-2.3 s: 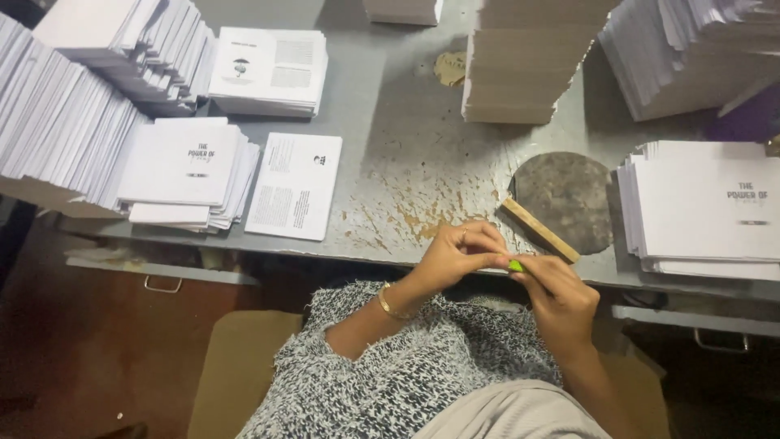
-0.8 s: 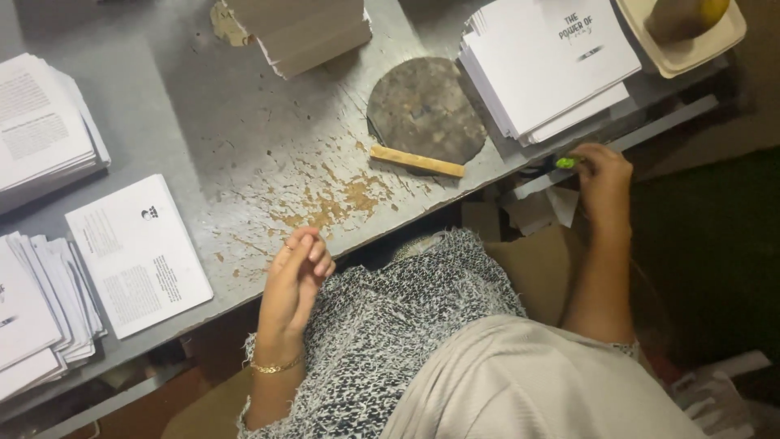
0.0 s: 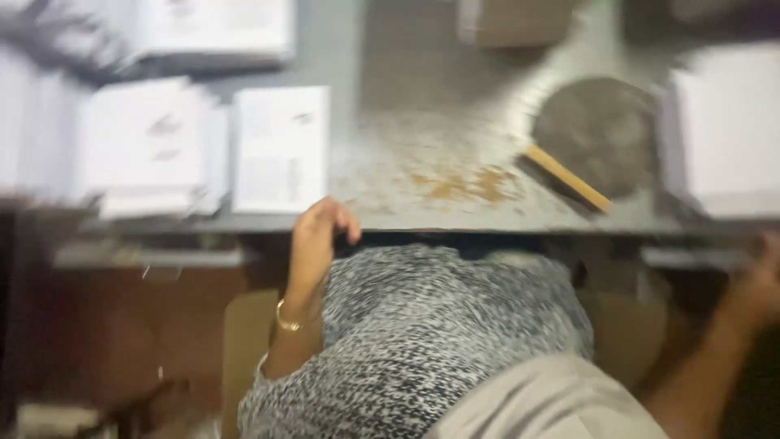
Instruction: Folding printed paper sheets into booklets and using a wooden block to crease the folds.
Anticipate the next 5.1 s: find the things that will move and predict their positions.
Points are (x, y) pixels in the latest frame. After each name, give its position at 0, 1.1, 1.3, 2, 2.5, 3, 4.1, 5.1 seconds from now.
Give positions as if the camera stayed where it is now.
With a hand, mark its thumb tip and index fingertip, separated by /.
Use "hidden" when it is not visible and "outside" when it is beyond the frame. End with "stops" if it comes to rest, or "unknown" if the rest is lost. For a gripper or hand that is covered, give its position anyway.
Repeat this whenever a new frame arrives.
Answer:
printed paper sheet: (282, 150) (291, 143) (290, 141) (289, 143) (349, 150) (361, 161) (393, 179) (459, 162)
left hand: (332, 198)/(342, 227) (267, 198)/(222, 172) (266, 198)/(216, 166) (267, 194)/(263, 165) (367, 251)/(386, 236) (337, 204)/(275, 170) (313, 128)/(329, 124) (350, 212)/(357, 221)
right hand: (750, 262)/(767, 231) (301, 187)/(290, 170) (304, 187)/(297, 168) (342, 163)/(326, 153) (378, 187)/(356, 180) (390, 179)/(401, 136) (430, 239)/(425, 210) (486, 224)/(480, 208)

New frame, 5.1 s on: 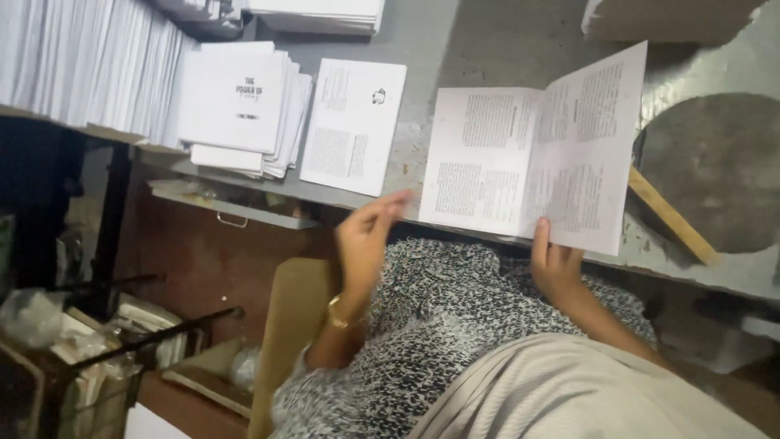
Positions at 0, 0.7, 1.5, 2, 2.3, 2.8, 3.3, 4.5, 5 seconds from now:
printed paper sheet: (534, 161) (536, 153) (496, 161) (472, 177) (472, 186) (474, 190) (512, 200) (500, 203) (501, 203)
left hand: (400, 206)/(406, 215) (524, 213)/(531, 180) (527, 214)/(523, 189) (430, 237)/(426, 244) (438, 215)/(427, 195) (452, 204)/(447, 197) (472, 224)/(463, 211) (448, 221)/(437, 214) (446, 222)/(434, 217)
right hand: (550, 235)/(547, 216) (543, 209)/(568, 191) (538, 211)/(532, 186) (530, 216)/(516, 193) (532, 217)/(520, 194) (525, 231)/(508, 203) (548, 222)/(572, 192) (569, 228)/(574, 225) (573, 223)/(573, 221)

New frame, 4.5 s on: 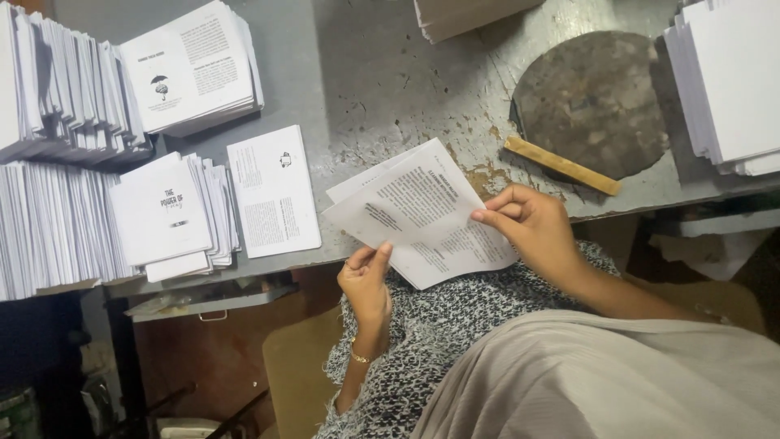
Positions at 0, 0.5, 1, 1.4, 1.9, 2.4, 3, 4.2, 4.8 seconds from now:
wooden block: (562, 165) (562, 165) (562, 165) (562, 165) (562, 165) (562, 165) (562, 165) (497, 187) (468, 72)
printed paper sheet: (420, 213) (421, 214) (438, 189) (450, 178) (435, 170) (408, 154) (406, 160) (403, 163) (402, 165)
left hand: (389, 245)/(377, 243) (388, 247)/(376, 246) (397, 222)/(378, 216) (401, 206)/(385, 197) (380, 200)/(367, 191) (361, 180)/(328, 158) (430, 185)/(417, 151) (426, 182)/(382, 138) (430, 186)/(381, 141)
right hand: (479, 216)/(484, 210) (480, 211)/(481, 208) (485, 187)/(489, 180) (486, 172)/(495, 171) (463, 168)/(471, 164) (438, 146)/(445, 143) (436, 151)/(445, 152) (468, 214)/(448, 201) (427, 79)/(421, 74)

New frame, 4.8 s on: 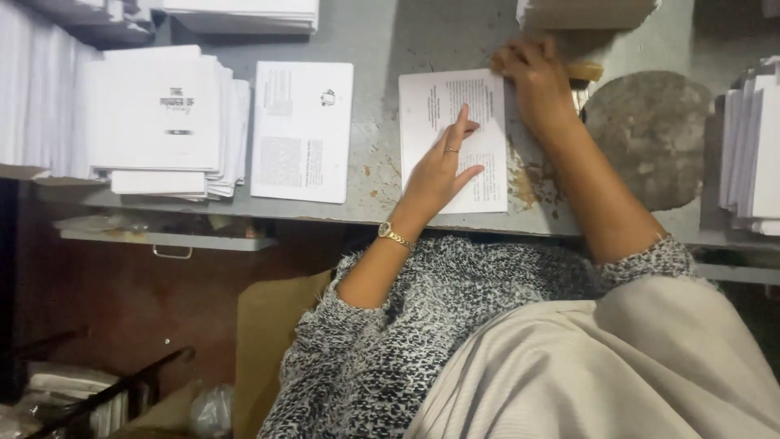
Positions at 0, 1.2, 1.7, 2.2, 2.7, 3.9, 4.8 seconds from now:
wooden block: (551, 69) (566, 78) stops
printed paper sheet: (453, 141) (457, 97) stops
printed paper sheet: (302, 132) (302, 132) (305, 130) (376, 143) (455, 156) (443, 166) (487, 162)
left hand: (484, 170)/(465, 107) (294, 176)/(252, 168) (293, 175)/(252, 166) (370, 197)/(373, 196) (470, 256)/(497, 255) (398, 129)/(380, 114) (506, 207)/(497, 163)
right hand: (507, 63)/(503, 56) (453, 180)/(469, 133) (454, 180)/(469, 135) (475, 174)/(465, 149) (511, 197)/(500, 162) (469, 243)/(460, 197) (505, 205)/(521, 176)

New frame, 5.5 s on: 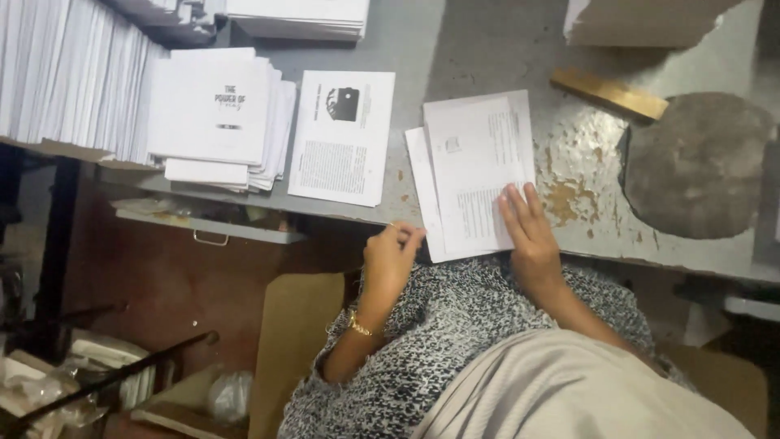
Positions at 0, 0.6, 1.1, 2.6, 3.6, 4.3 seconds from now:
printed paper sheet: (469, 180) (475, 183) (472, 184) (467, 202) (473, 200) (482, 157)
left hand: (427, 231)/(419, 238) (434, 190)/(429, 171) (439, 192)/(425, 185) (407, 208)/(400, 206) (412, 204)/(405, 203) (439, 163)/(424, 155)
right hand: (515, 224)/(500, 202) (520, 223)/(508, 199) (491, 264)/(487, 212) (536, 230)/(544, 221) (540, 221)/(547, 210) (531, 168)/(538, 157)

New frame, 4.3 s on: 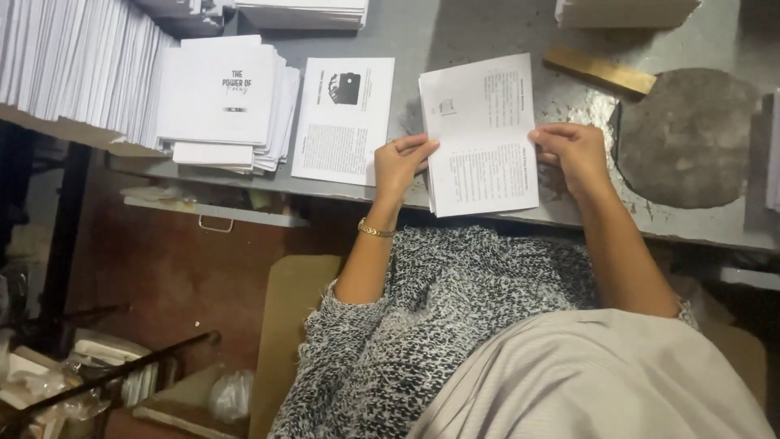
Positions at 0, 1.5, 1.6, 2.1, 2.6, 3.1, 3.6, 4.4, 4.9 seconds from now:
wooden block: (598, 71) (598, 71) (598, 71) (598, 71) (598, 71) (570, 86) (557, 130) (561, 132) (570, 150)
left hand: (439, 143)/(424, 138) (428, 133)/(402, 107) (430, 133)/(406, 103) (490, 151)/(510, 136) (498, 153)/(510, 136) (503, 159)/(505, 118) (497, 154)/(491, 99) stops
right hand: (528, 142)/(534, 133) (519, 139)/(524, 130) (518, 140)/(524, 132) (515, 141)/(520, 135) (580, 103)/(576, 106) (563, 101)/(569, 69) (543, 142)/(526, 122) (541, 146)/(522, 126) (544, 160)/(524, 155)

